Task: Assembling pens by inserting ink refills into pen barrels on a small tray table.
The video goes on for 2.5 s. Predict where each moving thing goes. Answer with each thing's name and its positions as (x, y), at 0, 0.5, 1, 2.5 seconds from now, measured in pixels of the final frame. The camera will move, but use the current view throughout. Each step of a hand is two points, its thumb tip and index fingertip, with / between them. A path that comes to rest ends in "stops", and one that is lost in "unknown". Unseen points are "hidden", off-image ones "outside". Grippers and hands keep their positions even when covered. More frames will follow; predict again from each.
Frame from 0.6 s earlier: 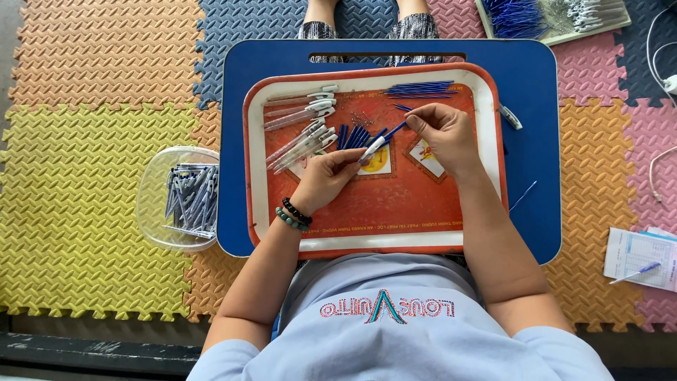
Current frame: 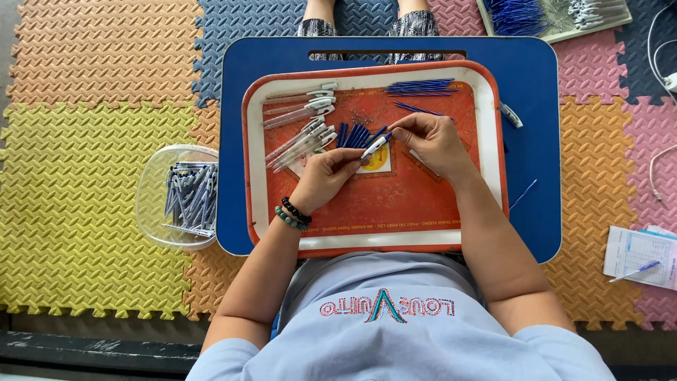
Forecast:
clear pen barrel with white clip: (368, 152) (369, 153) (368, 153) (184, 165)
left hand: (355, 165)/(364, 152) (357, 164)/(363, 153) (356, 164)/(362, 153) (193, 159)/(181, 148)
right hand: (392, 132)/(392, 130) (386, 137)/(384, 137) (385, 135)/(385, 136) (366, 125)/(367, 121)

